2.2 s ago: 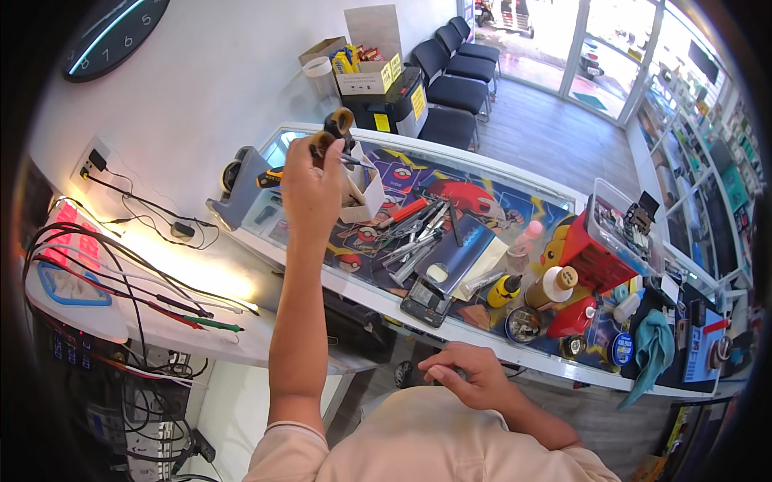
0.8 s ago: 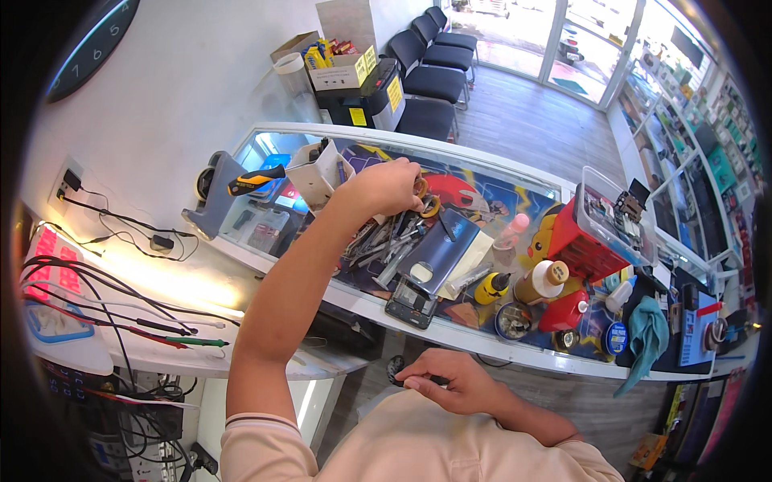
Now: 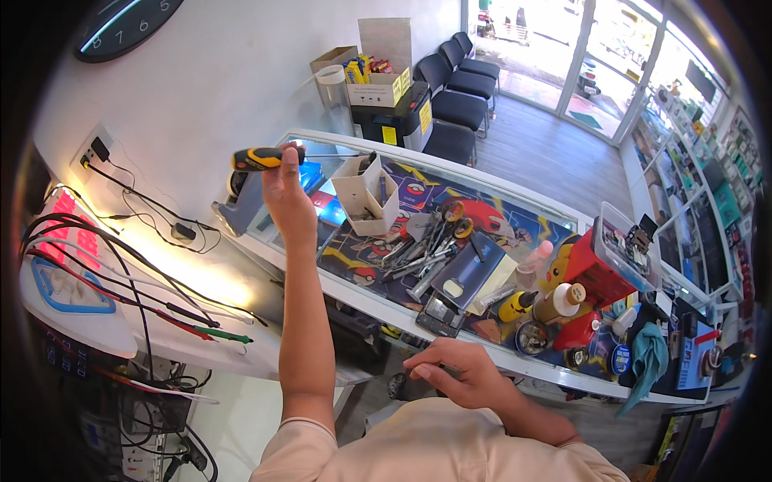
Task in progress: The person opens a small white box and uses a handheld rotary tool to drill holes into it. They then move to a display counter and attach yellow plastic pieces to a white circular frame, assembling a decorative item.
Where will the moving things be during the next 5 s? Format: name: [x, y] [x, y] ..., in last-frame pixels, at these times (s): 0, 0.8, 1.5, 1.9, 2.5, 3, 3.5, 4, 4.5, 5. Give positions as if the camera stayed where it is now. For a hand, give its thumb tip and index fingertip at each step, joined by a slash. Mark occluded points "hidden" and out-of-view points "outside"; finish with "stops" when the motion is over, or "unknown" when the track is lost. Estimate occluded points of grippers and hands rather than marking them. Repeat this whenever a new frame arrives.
white plastic multi-compartment pen holder: [367, 195] [367, 195] [367, 195] [367, 195] [367, 195] [372, 182] [370, 228] [354, 220] [341, 227] [362, 232]
yellow and black screwdriver: [270, 158] [479, 250] stops
thick black pen-shaped tool: [369, 160] [369, 160] [357, 158] [414, 208] [439, 251] [439, 251] hidden hidden hidden hidden
small dark purple stick: [382, 189] [382, 189] [382, 189] [382, 189] [382, 189] [382, 189] [397, 182] [410, 176] [424, 170] hidden
left hand: [298, 149]/[299, 144] [371, 171]/[350, 158] [356, 141]/[351, 135] [386, 182]/[384, 175] [394, 240]/[367, 220] [401, 205]/[339, 167] [407, 254]/[337, 214] [399, 245]/[330, 209] [386, 249]/[309, 212] [418, 283]/[314, 210]
right hand: [421, 370]/[409, 362] [435, 381]/[424, 372] [433, 380]/[422, 373] [428, 365]/[418, 353] [426, 356]/[418, 341] [417, 336]/[410, 321] [400, 241]/[408, 225] [386, 218]/[383, 200] [415, 194]/[422, 181] [398, 283]/[432, 206]

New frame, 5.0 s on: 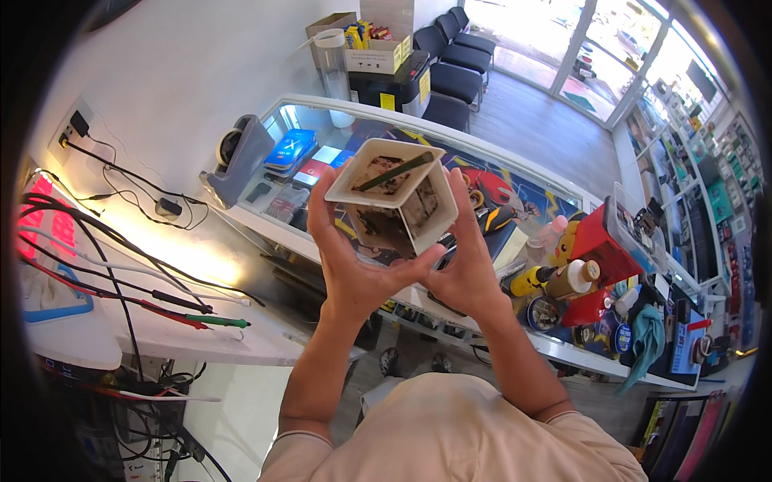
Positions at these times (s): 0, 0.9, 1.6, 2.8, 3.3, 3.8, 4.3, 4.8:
white plastic multi-compartment pen holder: [392, 196] [452, 221] [459, 217] [448, 172] [437, 163] [461, 158] [455, 168] [416, 163]
thin dark green stick: [396, 171] [396, 171] [396, 171] hidden hidden hidden [397, 151] [329, 162]
left hand: [437, 255]/[326, 173] [347, 223]/[337, 208] [416, 209]/[413, 171] [414, 156]/[433, 147] [409, 154]/[429, 145] [408, 154]/[432, 146] [373, 135]/[383, 133] [303, 169]/[307, 159]
right hand: [411, 255]/[451, 173] [427, 268]/[494, 196] [433, 275]/[495, 203] [459, 175]/[487, 143] [442, 167]/[484, 131] [481, 150]/[483, 138] [485, 153]/[467, 152] [422, 144]/[445, 128]

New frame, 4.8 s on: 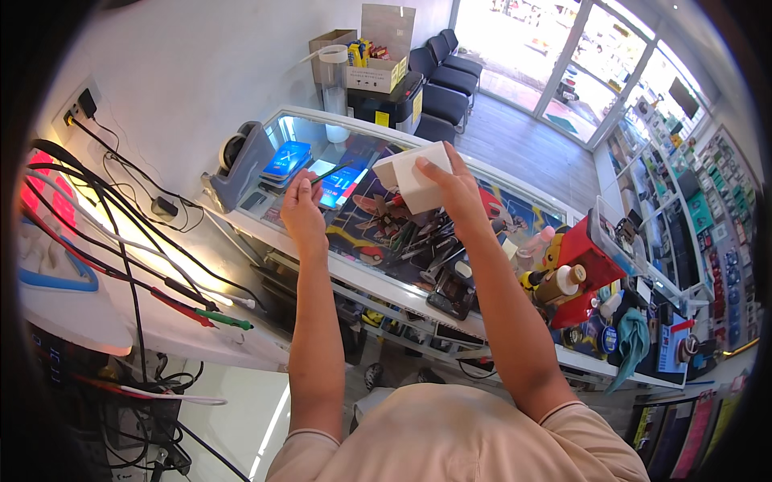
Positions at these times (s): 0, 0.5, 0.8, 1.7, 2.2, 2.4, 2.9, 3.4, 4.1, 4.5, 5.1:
white plastic multi-compartment pen holder: [415, 177] [402, 176] [418, 163] [488, 168] [476, 172] [471, 179] [482, 168] [525, 198] [463, 246] [462, 221] [457, 201]
thin dark green stick: [329, 174] [346, 186] [351, 184] [346, 188] stops
left hand: [303, 178]/[307, 169] [332, 185]/[337, 178] [341, 185]/[340, 179] [424, 202]/[424, 188] [524, 241]/[501, 208] [528, 238]/[505, 219] [496, 224]/[499, 204] [386, 196]/[381, 192] [421, 170]/[423, 172] [459, 183]/[450, 180] [440, 150]/[447, 160]
right hand: [423, 159]/[442, 146] [397, 169]/[428, 135] [414, 164]/[443, 128] [535, 172]/[491, 143] [530, 182]/[494, 159] [527, 185]/[486, 163] [534, 182]/[505, 157] [563, 204]/[525, 161] [497, 276]/[498, 204] [441, 247]/[484, 180] [448, 227]/[475, 156]

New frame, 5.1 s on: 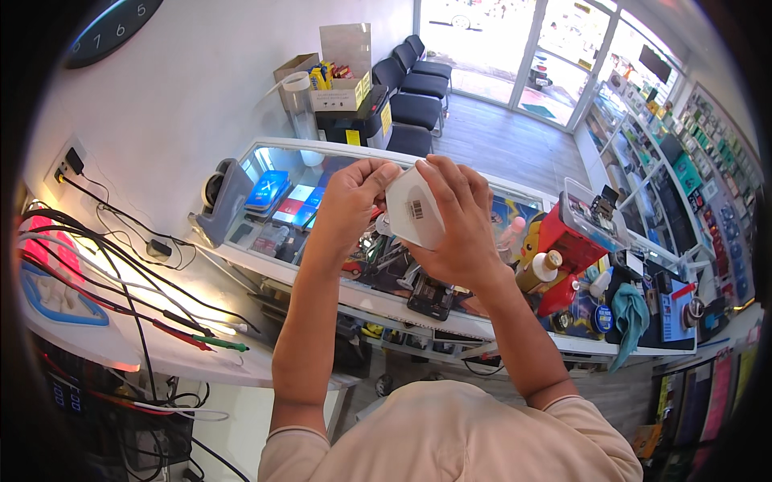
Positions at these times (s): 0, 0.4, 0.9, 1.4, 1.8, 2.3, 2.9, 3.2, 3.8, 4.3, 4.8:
white plastic multi-compartment pen holder: [415, 208] [409, 231] [427, 230] [386, 231] [413, 284] [382, 413] outside hidden hidden hidden hidden
left hand: [393, 163]/[403, 171] [360, 136]/[365, 140] [346, 171]/[345, 175] [346, 246]/[393, 215] [379, 314]/[382, 254] [386, 464]/[374, 395] outside unknown
right hand: [414, 234]/[423, 164] [421, 259]/[418, 183] [429, 273]/[475, 207] [416, 314]/[430, 281] [448, 348]/[456, 254] [440, 429]/[422, 377] outside unknown

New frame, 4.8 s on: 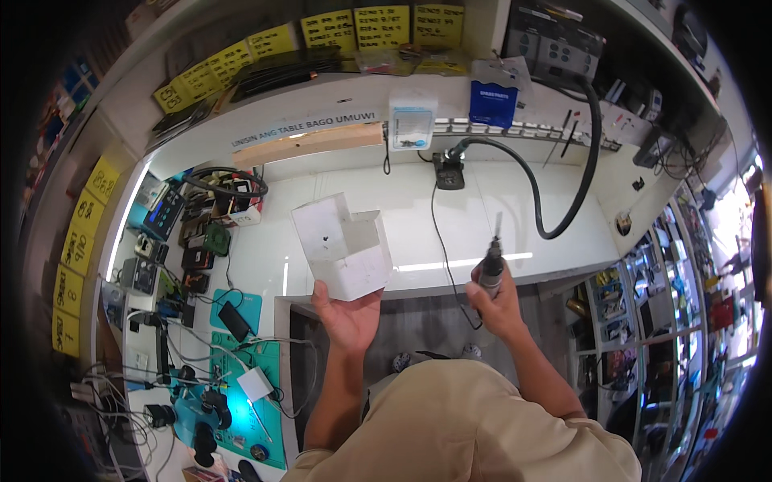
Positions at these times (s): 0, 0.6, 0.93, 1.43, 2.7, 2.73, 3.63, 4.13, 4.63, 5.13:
white plastic multi-compartment pen holder: [344, 248] [407, 251] [435, 254] [441, 244] [444, 230] [445, 230] [447, 236] [445, 240] stops
black and silver corded rotary tool: [492, 270] [477, 295] [499, 289] [503, 276] [493, 278] [494, 279] [498, 286] [498, 285] stops
left hand: [312, 282]/[335, 243] [379, 265]/[400, 245] [417, 263]/[426, 248] [420, 247]/[433, 238] [416, 222]/[439, 224] [417, 223]/[439, 225] [420, 227]/[440, 229] [417, 234]/[437, 233] [418, 239]/[434, 236] [414, 240]/[428, 233]
right hand: [467, 289]/[475, 270] [467, 313]/[478, 297] [487, 308]/[494, 294] [493, 294]/[500, 287] [487, 301]/[493, 288] [488, 301]/[493, 287] [492, 306]/[500, 299] [492, 306]/[498, 297] [492, 303]/[500, 296] [485, 300]/[494, 296]

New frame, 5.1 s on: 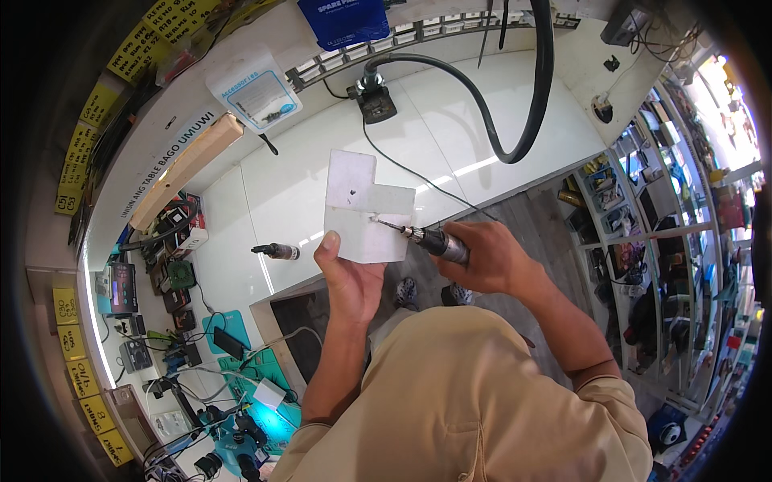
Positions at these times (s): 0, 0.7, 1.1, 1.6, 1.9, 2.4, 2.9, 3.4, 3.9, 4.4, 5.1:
white plastic multi-compartment pen holder: [368, 211] [361, 223] [334, 215] [349, 222] [362, 219] [342, 212] [329, 227] [353, 224] [346, 219] [363, 221] [388, 226]
black and silver corded rotary tool: [443, 245] [439, 245] [474, 258] [478, 253] [476, 240] [456, 218] [462, 235] [438, 238] [405, 220] [411, 222] [445, 247]
left hand: [324, 231]/[353, 199] [327, 252]/[337, 209] [359, 285]/[281, 213] [372, 282]/[283, 223] [365, 269]/[309, 212] [357, 266]/[289, 202] [355, 283]/[273, 217] [313, 261]/[329, 219] [311, 210]/[322, 198] [329, 199]/[345, 193] [357, 206]/[361, 189]
right hand: [443, 261]/[455, 250] [433, 265]/[445, 257] [466, 281]/[479, 262] [494, 271]/[500, 252] [500, 254]/[506, 234] [472, 238]/[484, 224] [461, 254]/[473, 238] [436, 258]/[450, 241] [427, 237]/[428, 219] [429, 242]/[431, 226] [454, 260]/[457, 244]

